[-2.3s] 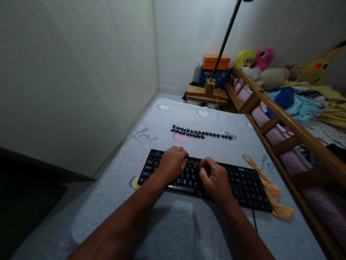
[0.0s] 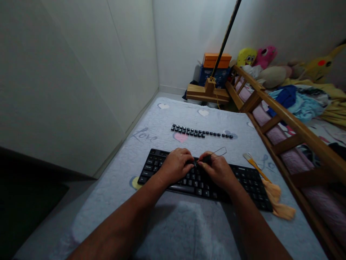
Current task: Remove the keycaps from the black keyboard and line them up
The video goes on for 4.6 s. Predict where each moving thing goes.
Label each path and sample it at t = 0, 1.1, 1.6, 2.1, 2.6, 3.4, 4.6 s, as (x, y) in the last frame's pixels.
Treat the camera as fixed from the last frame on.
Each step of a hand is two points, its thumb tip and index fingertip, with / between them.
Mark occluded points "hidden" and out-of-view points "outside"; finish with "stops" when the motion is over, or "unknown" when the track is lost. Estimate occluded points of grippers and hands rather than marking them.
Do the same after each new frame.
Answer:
wire keycap puller: (209, 158) (208, 161) (209, 156) (215, 135) (213, 134) (213, 134) (215, 172)
black keycap: (195, 164) (197, 160) (199, 156) (208, 136) stops
left hand: (193, 165)/(194, 163) (194, 164)/(196, 160) (193, 162)/(196, 155) (190, 159)/(194, 155) (190, 159)/(193, 156) (190, 159)/(194, 157) (191, 163)/(194, 161)
right hand: (200, 163)/(199, 162) (208, 161)/(200, 158) (203, 156)/(200, 154) (210, 137)/(209, 136) (209, 137)/(208, 135) (209, 137)/(207, 135) (208, 169)/(205, 168)

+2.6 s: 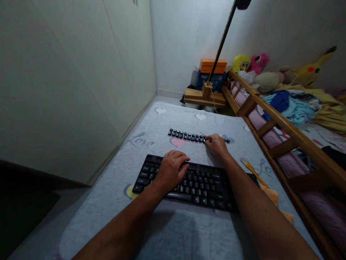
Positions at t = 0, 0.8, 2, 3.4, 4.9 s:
wire keycap puller: (210, 139) (210, 139) (212, 179) stops
right hand: (207, 142)/(205, 139) (206, 142)/(205, 139) (205, 175)/(202, 175) stops

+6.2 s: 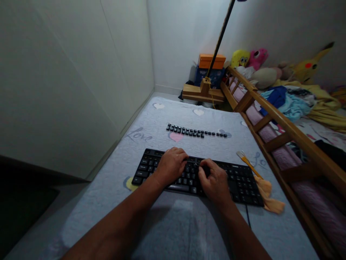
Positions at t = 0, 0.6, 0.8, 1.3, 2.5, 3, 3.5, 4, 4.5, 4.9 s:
wire keycap puller: (207, 170) (206, 170) (206, 169) (206, 170) (208, 158) (208, 155) (209, 163) (210, 162) (207, 162) (206, 161)
left hand: (186, 162)/(188, 161) (186, 162)/(188, 161) (186, 162)/(188, 161) (185, 162)/(188, 161) (186, 162)/(188, 161) (186, 163)/(188, 161) (193, 168)/(194, 161) (194, 167)/(196, 162) (192, 163)/(195, 158) (193, 163)/(195, 158)
right hand: (202, 168)/(199, 169) (202, 167)/(198, 169) (202, 167)/(198, 168) (200, 169)/(198, 168) (200, 163)/(199, 163) (199, 162)/(200, 163) (200, 165)/(198, 165) (204, 162)/(201, 163) (199, 163)/(195, 156) (198, 162)/(195, 159)

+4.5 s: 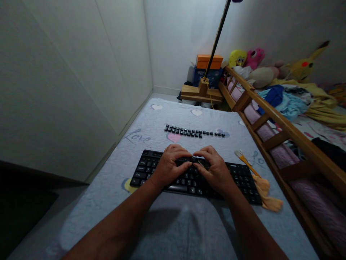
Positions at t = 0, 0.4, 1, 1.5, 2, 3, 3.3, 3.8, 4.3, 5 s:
wire keycap puller: (204, 162) (204, 161) (213, 136) (211, 134) (211, 134) (222, 132) (224, 156) (217, 171) (213, 173) (211, 173)
black keycap: (194, 160) (194, 159) (206, 138) stops
right hand: (197, 163)/(193, 157) (196, 162)/(193, 159) (208, 141)/(206, 138) (206, 138)/(205, 135) (206, 138)/(205, 135) (220, 129)/(213, 132) (227, 148)/(217, 153) (208, 169)/(206, 170) (207, 171)/(203, 173) (204, 171)/(204, 172)

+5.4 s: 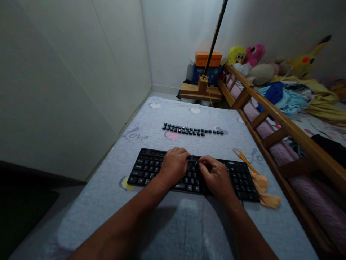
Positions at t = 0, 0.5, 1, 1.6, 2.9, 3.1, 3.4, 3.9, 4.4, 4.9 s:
wire keycap puller: (208, 167) (208, 169) (209, 167) (208, 166) (210, 158) (209, 159) (209, 160) (206, 161) (218, 142) (213, 132)
black keycap: hidden hidden hidden (196, 163) (197, 161) (196, 161) (197, 162) (196, 160) (208, 142) (207, 135)
left hand: (188, 161)/(191, 159) (188, 161)/(191, 159) (187, 160)/(191, 159) (188, 161)/(191, 160) (193, 166)/(195, 160) (194, 165)/(197, 161) (194, 165)/(195, 162) (195, 164)/(196, 161) (194, 162)/(196, 155) (193, 162)/(195, 158)
right hand: (201, 163)/(198, 166) (202, 168)/(200, 167) (201, 166)/(201, 166) (201, 168)/(200, 165) (201, 161)/(201, 160) (201, 161)/(200, 161) (202, 162)/(201, 162) (203, 163)/(196, 159) (210, 144)/(207, 141) (210, 137)/(208, 134)

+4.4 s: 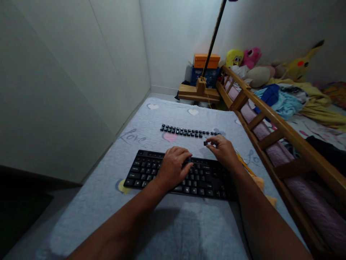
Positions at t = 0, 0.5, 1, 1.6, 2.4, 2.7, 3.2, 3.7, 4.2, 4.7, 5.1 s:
wire keycap puller: (215, 144) (210, 134) (209, 134) (209, 133) (209, 135) (208, 135) (208, 135) (208, 134) (208, 135) (225, 134) (218, 166)
black keycap: (205, 144) (205, 136) stops
right hand: (207, 146)/(205, 143) (207, 138)/(205, 135) (206, 138)/(204, 135) (207, 137)/(205, 134) (207, 137)/(204, 136) (206, 137)/(204, 136) (206, 138)/(205, 135) (205, 137)/(204, 134) (206, 137)/(205, 134) (224, 131)/(216, 133) (215, 161)/(210, 163)

